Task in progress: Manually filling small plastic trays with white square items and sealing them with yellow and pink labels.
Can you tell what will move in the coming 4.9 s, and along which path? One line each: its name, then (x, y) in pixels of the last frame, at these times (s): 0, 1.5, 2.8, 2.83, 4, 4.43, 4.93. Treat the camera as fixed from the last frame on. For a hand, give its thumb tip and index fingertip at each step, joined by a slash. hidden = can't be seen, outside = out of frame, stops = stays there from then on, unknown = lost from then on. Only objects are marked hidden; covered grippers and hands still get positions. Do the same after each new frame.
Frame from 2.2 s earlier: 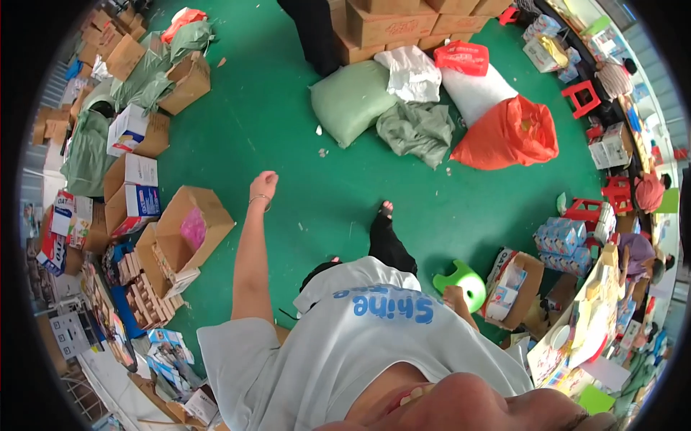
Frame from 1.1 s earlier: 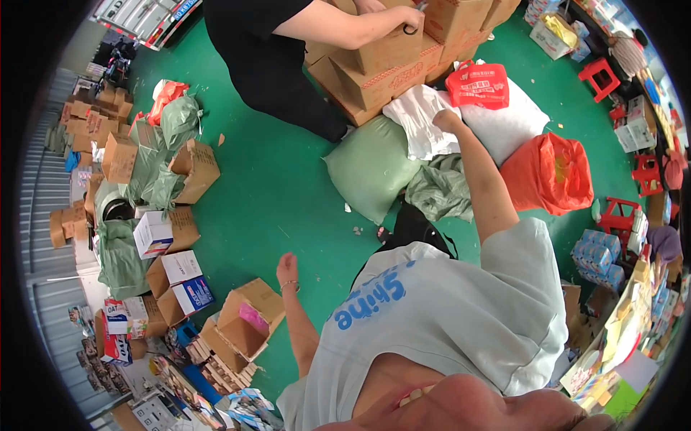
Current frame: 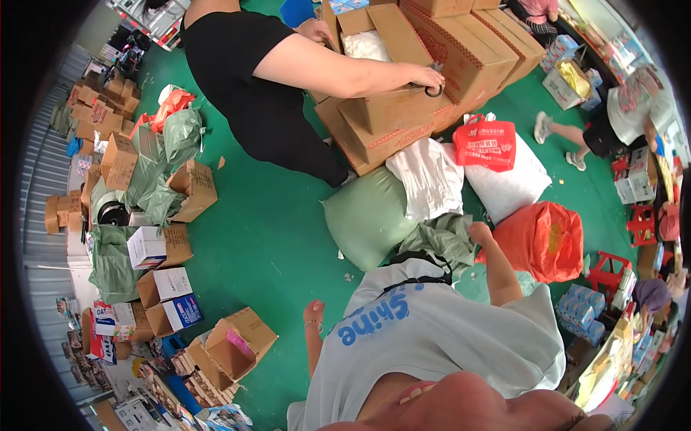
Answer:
left hand: (325, 305)/(321, 302) (344, 310)/(344, 309) (337, 312)/(334, 309) (337, 313)/(335, 311) (338, 328)/(337, 326) (355, 310)/(355, 301) (359, 288)/(357, 289)
right hand: (469, 232)/(470, 232) (450, 231)/(453, 231) (419, 249)/(423, 250) (419, 251)/(423, 252) (416, 269)/(419, 270) (432, 248)/(434, 249) (447, 245)/(447, 245)

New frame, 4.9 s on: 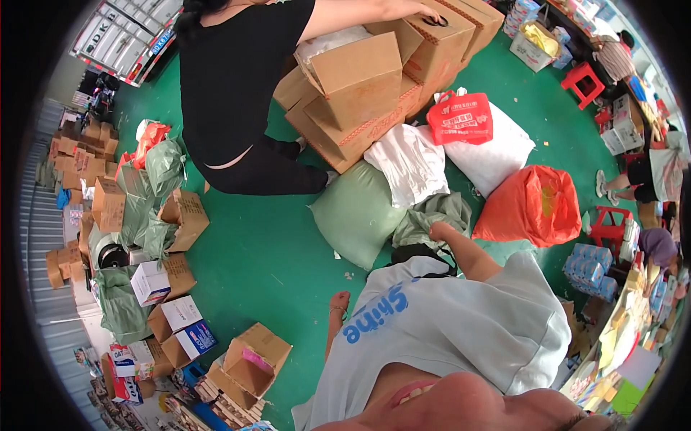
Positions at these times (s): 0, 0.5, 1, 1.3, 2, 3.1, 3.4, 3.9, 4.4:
left hand: (350, 290)/(348, 290) (354, 275)/(351, 276) (353, 289)/(352, 289) (354, 283)/(353, 283) (346, 318)/(343, 313) (327, 273)/(326, 265) (310, 282)/(307, 279) (301, 289)/(300, 287) (312, 315)/(313, 314)
right hand: (433, 234)/(434, 234) (413, 207)/(416, 209) (424, 214)/(429, 216) (413, 206)/(417, 207) (426, 231)/(429, 231) (445, 303)/(447, 305) (440, 288)/(440, 290) (440, 237)/(442, 238) (399, 187)/(399, 191)

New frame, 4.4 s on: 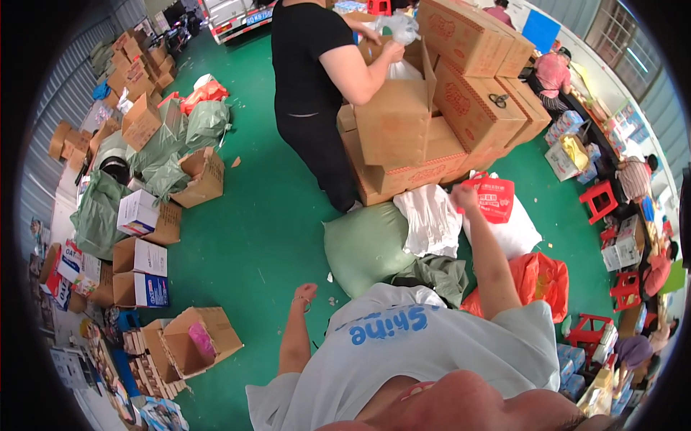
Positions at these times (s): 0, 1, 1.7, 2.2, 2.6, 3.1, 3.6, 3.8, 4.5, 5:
large clear plastic bag of white square pieces: (402, 62) (402, 62) (363, 128) (336, 195) (344, 228) (341, 256) (322, 252) (325, 260) (411, 412) outside
open brown cardboard box: (394, 110) (346, 142) (355, 164) (341, 201) (344, 243) hidden hidden hidden hidden hidden
left hand: (314, 286)/(314, 287) (298, 264)/(294, 257) (382, 202)/(368, 187) (324, 283)/(322, 267) (332, 279)/(317, 287) (334, 246)/(323, 255) (260, 311)/(263, 319) (260, 392)/(258, 399) outside outside
right hand: (451, 184)/(449, 187) (399, 80)/(395, 79) (361, 105)/(357, 73) (332, 177)/(318, 172) (334, 203)/(330, 198) (331, 230)/(330, 216) (320, 204)/(317, 188) (365, 185)/(357, 155) outside outside

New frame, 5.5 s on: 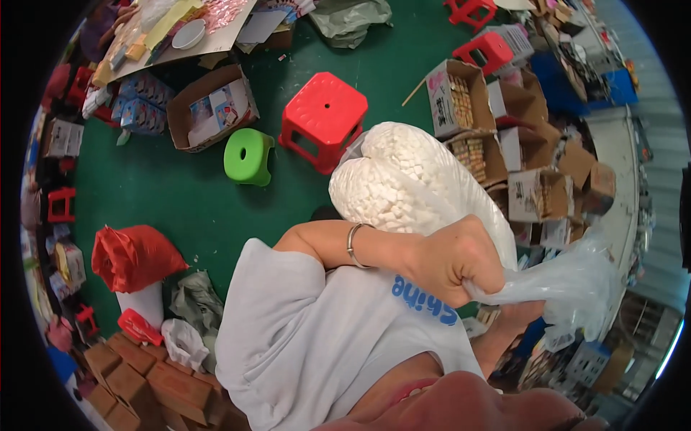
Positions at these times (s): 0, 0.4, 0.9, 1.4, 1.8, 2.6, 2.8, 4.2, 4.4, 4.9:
large clear plastic bag of white square pieces: (423, 199) (482, 56) outside outside outside outside outside hidden outside outside
left hand: (475, 299)/(459, 278) (560, 7)/(546, 9) outside unknown

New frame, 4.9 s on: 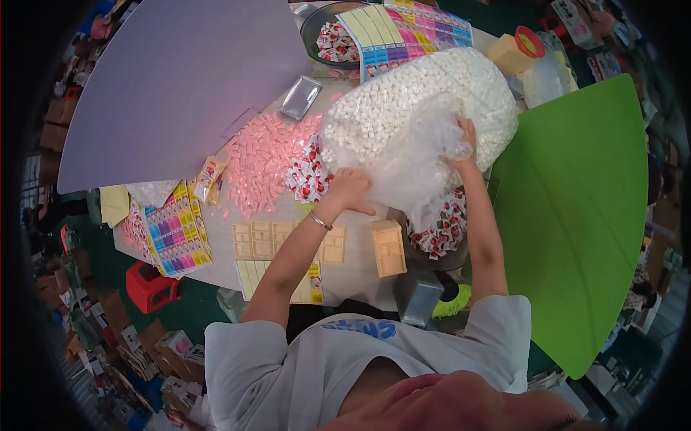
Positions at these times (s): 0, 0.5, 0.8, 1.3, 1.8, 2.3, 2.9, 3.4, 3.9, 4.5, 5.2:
large clear plastic bag of white square pieces: (419, 119) (425, 124) (430, 138) (425, 151) (421, 154) (413, 149) (366, 193) stops
left hand: (374, 206)/(365, 182) (361, 152)/(364, 147) (332, 162)/(336, 147) (358, 212)/(371, 182) (289, 152)/(283, 132) (305, 244)/(301, 231) (267, 301)/(268, 291) (271, 288)/(277, 282) (266, 295)/(274, 286) (260, 312)/(268, 306) (251, 302)/(246, 301)
right hand: (444, 142)/(450, 123) (490, 168)/(498, 158) (435, 210)/(450, 199) (393, 162)/(429, 140) (374, 255)/(379, 241) (377, 243)/(382, 235) (353, 345)/(354, 345) (345, 316)/(343, 317) (338, 301)/(336, 302) (341, 309)/(340, 309) (315, 291)/(322, 284)

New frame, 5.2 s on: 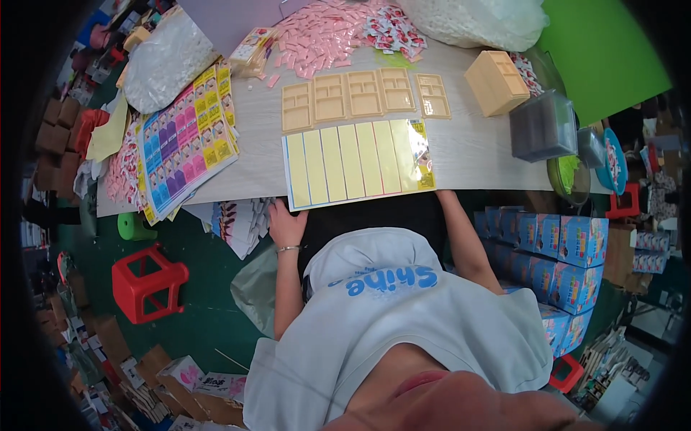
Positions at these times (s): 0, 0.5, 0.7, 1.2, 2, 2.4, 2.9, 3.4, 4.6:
left hand: (301, 204)/(289, 207) (314, 217)/(310, 219) (315, 223)/(309, 225) (90, 376)/(81, 329) (288, 94)/(279, 83) (362, 83)/(343, 61) (370, 66)/(351, 44) (403, 61)/(395, 41) outside
right hand: (422, 167)/(429, 156) (449, 184)/(450, 183) (451, 199)/(455, 205) (470, 197)/(470, 201) (413, 172)/(419, 171) (458, 111)/(462, 104) (387, 21)/(394, 3) (410, 41)/(404, 32) outside

